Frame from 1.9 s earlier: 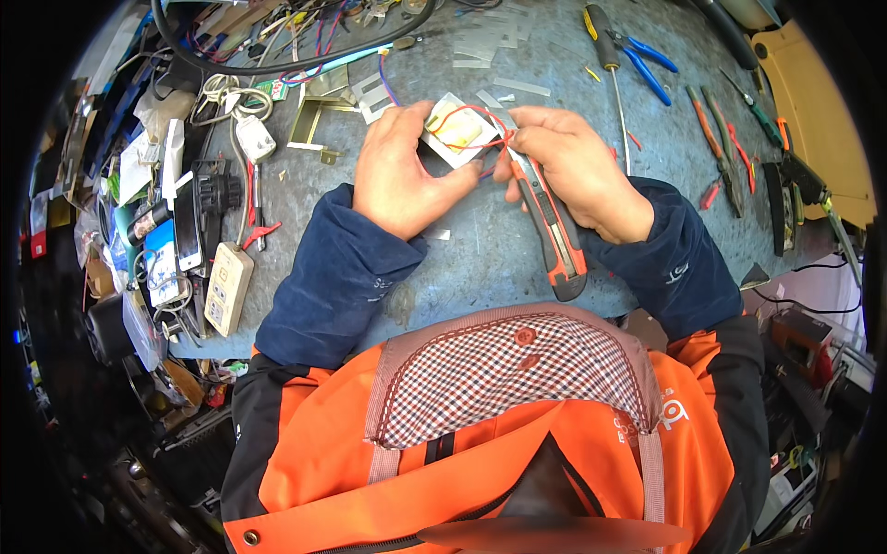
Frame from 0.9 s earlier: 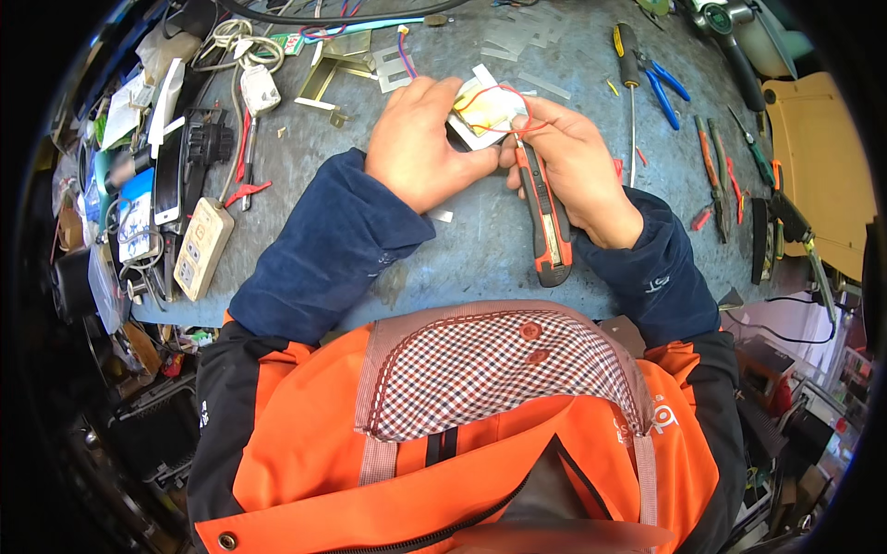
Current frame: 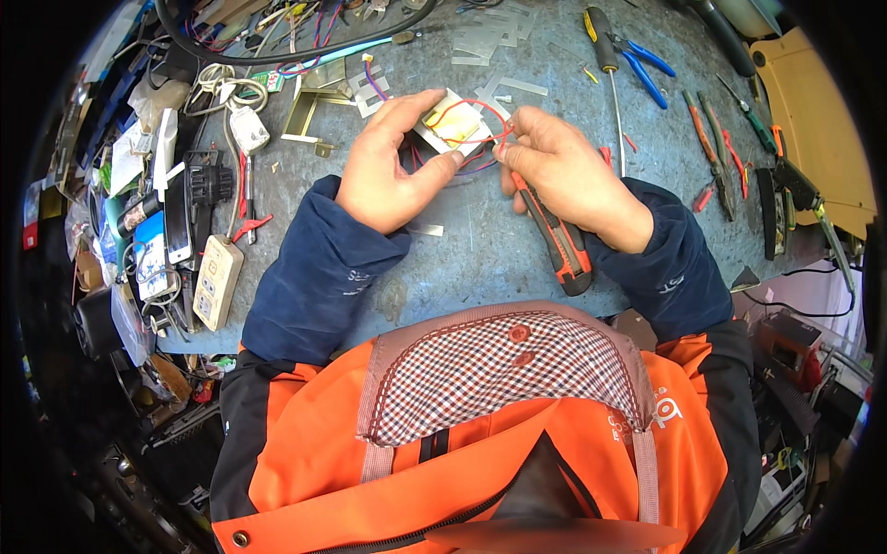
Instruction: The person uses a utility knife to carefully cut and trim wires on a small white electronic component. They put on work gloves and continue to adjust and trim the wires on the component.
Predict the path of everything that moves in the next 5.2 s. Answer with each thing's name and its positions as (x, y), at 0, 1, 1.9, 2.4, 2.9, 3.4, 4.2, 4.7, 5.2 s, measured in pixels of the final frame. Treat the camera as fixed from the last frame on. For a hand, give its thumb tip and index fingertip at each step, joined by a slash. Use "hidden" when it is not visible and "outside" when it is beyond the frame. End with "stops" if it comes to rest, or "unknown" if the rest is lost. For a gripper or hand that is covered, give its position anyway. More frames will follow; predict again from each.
small transformer with red wires: (455, 129) (453, 129) (459, 129) (455, 135) (456, 135) (457, 127) (460, 119) (463, 117) (471, 115)
red and black utility knife: (550, 229) (542, 237) (549, 233) (543, 225) (553, 236) (553, 231) (549, 221) (564, 208) (570, 206)
left hand: (452, 159)/(443, 93) (464, 162)/(437, 96) (478, 172)/(436, 94) (453, 186)/(431, 104) (462, 163)/(440, 102) (462, 161)/(429, 107) (478, 158)/(432, 110) (472, 164)/(436, 104) (472, 159)/(445, 96)
right hand: (496, 150)/(502, 156) (484, 156)/(478, 167) (489, 152)/(492, 171) (489, 142)/(489, 164) (480, 151)/(488, 176) (487, 137)/(495, 164) (494, 128)/(502, 160) (497, 119)/(506, 152) (504, 125)/(517, 160)

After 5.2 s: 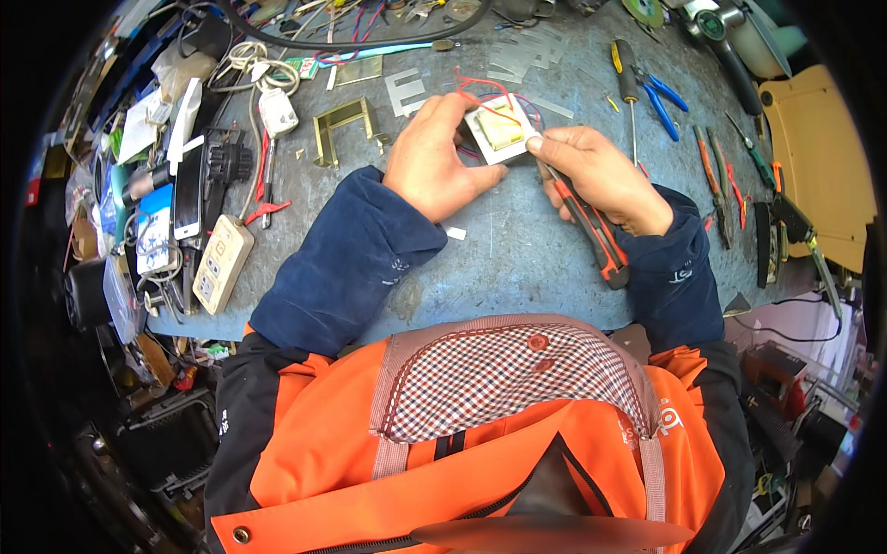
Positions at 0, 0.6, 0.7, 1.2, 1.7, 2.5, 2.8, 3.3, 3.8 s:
red and black utility knife: (585, 222) (600, 210) (612, 195) (614, 157) (563, 224) (550, 234) (551, 236) (543, 231) (544, 233)
E-shaped metal lamination: (507, 127) (517, 121) (519, 126) (577, 45) (574, 35) stops
left hand: (495, 169)/(476, 106) (487, 168)/(470, 105) (485, 170)/(469, 107) (485, 167)/(468, 106) (488, 170)/(465, 110) (490, 169)/(460, 118) (489, 169)/(461, 117) (487, 167)/(457, 109) (492, 162)/(460, 110)
right hand: (531, 140)/(538, 174) (552, 130)/(556, 157) (569, 113)/(569, 141) (592, 71)/(593, 90) (538, 142)/(523, 154) (534, 149)/(513, 150) (533, 148)/(513, 149) (529, 142)/(515, 137) (532, 133)/(515, 130)

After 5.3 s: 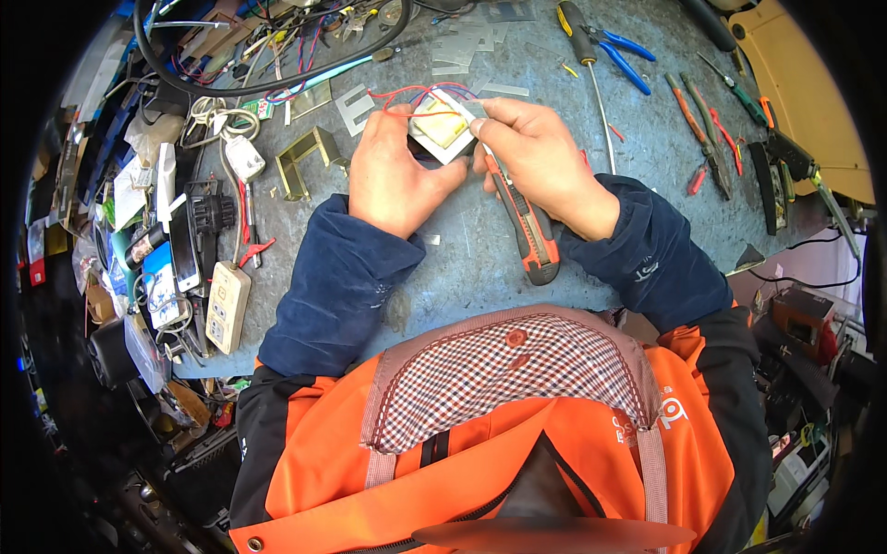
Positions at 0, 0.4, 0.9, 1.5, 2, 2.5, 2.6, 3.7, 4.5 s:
small transformer with red wires: (442, 125) (440, 127) (445, 128) (444, 128) (445, 137) (446, 128) (448, 133) (454, 139) (448, 142)
red and black utility knife: (520, 213) (564, 162) (543, 221) (532, 231) (542, 216) (525, 226) (535, 221) (561, 220) (544, 231)
thin metal lamination strip: (463, 108) (494, 75) hidden hidden hidden hidden hidden hidden hidden
E-shaped metal lamination: hidden hidden hidden hidden hidden hidden hidden (476, 115) (508, 30)
left hand: (456, 161)/(413, 113) (455, 162)/(410, 111) (455, 169)/(417, 108) (452, 172)/(418, 110) (455, 171)/(430, 105) (454, 160)/(417, 107) (450, 178)/(418, 121) (472, 174)/(416, 137) (459, 175)/(417, 121)
right hand: (479, 126)/(463, 134) (526, 66)/(514, 68) (494, 139)/(479, 109) (480, 147)/(470, 108) (481, 134)/(480, 113) (474, 141)/(470, 113) (477, 137)/(471, 110) (513, 119)/(491, 96) (503, 151)/(476, 150)

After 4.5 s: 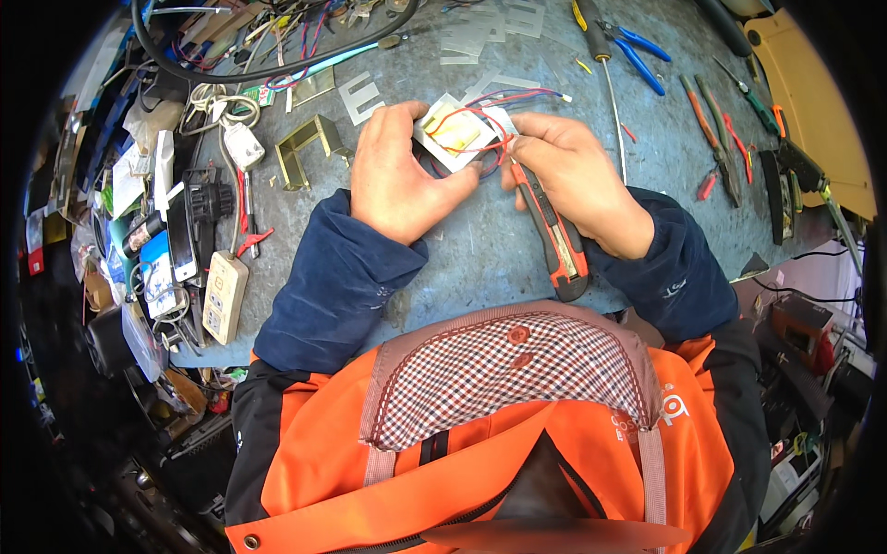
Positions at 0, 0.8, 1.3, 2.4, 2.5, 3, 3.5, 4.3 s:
small transformer with red wires: (455, 133) (453, 136) (452, 130) (460, 131) (463, 130) (470, 135) (481, 122) (475, 122)
red and black utility knife: (550, 229) (545, 231) (562, 210) (561, 229) (559, 225) (566, 208) (577, 197) (562, 217)
left hand: (466, 168)/(424, 111) (465, 167)/(425, 113) (471, 163)/(430, 108) (491, 162)/(443, 113) (489, 159)/(440, 118) (491, 170)/(461, 97) (498, 147)/(459, 98) (480, 170)/(446, 117)
right hand: (512, 145)/(484, 142) (513, 146)/(494, 156) (520, 125)/(500, 126) (515, 155)/(501, 110) (513, 152)/(499, 109) (520, 135)/(505, 89) (524, 128)/(508, 78) (525, 131)/(505, 92)

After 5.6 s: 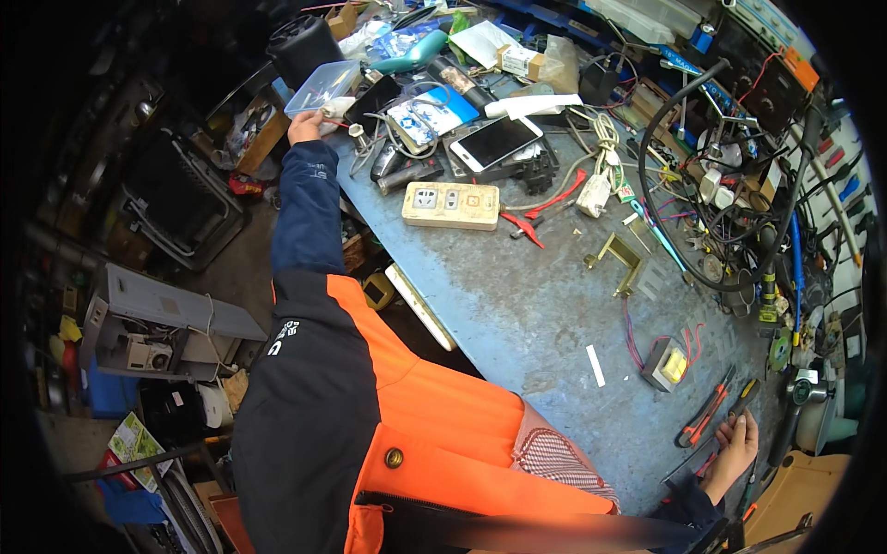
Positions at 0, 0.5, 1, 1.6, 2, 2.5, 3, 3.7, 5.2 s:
white knit work glove with blue cuff: hidden (331, 87) (403, 90) (682, 164) (775, 298) (758, 288) (730, 296) (740, 274) (733, 273)
white knit work glove with blue cuff: hidden (334, 89) (407, 93) (719, 197) (808, 358) (787, 331) (773, 342) (764, 356) (737, 370)
left hand: (317, 111)/(314, 109) (313, 89)/(325, 81) (397, 100)/(390, 85) (656, 159)/(672, 170) (758, 326)/(771, 280) (741, 295)/(753, 287) (743, 250)/(758, 280) (738, 270)/(755, 261) (713, 267)/(751, 214)
right hand: (743, 417)/(743, 407) (740, 416)/(740, 408) (739, 422)/(739, 413) (767, 368)/(762, 347) (766, 331)/(769, 320) (739, 311)/(746, 307) (753, 326)/(749, 305) (774, 338)/(770, 319) (761, 324)/(762, 318)

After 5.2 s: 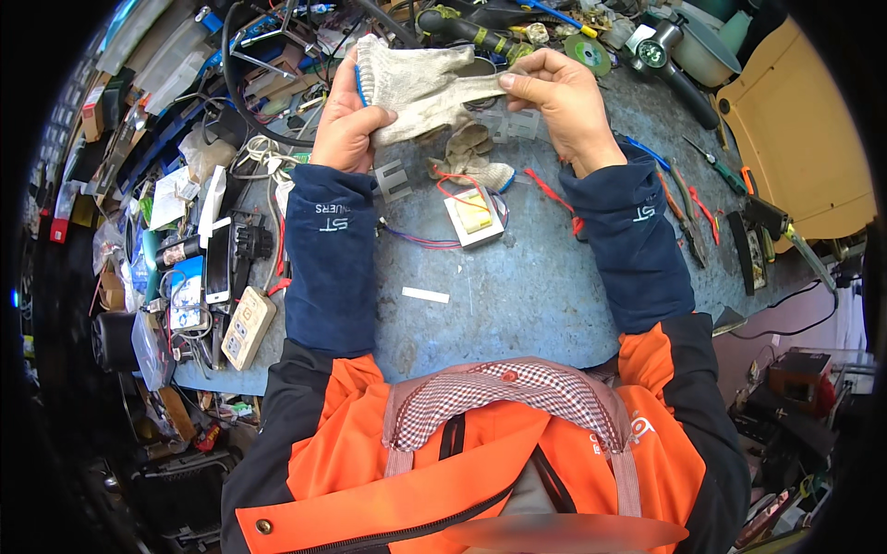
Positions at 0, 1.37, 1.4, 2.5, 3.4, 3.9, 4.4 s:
white knit work glove with blue cuff: (420, 91) (428, 111) (429, 112) (444, 109) (412, 96) (451, 81) (474, 123)
left hand: (395, 117)/(375, 41) (413, 104)/(414, 67) (415, 105)/(418, 68) (429, 96)/(427, 67) (343, 80)/(343, 53) (519, 147)/(493, 84) (456, 106)/(452, 118)
right hand: (501, 78)/(500, 72) (464, 100)/(454, 86) (462, 100)/(452, 87) (512, 70)/(515, 49) (547, 56)/(546, 55) (469, 99)/(465, 80) (489, 100)/(476, 81)

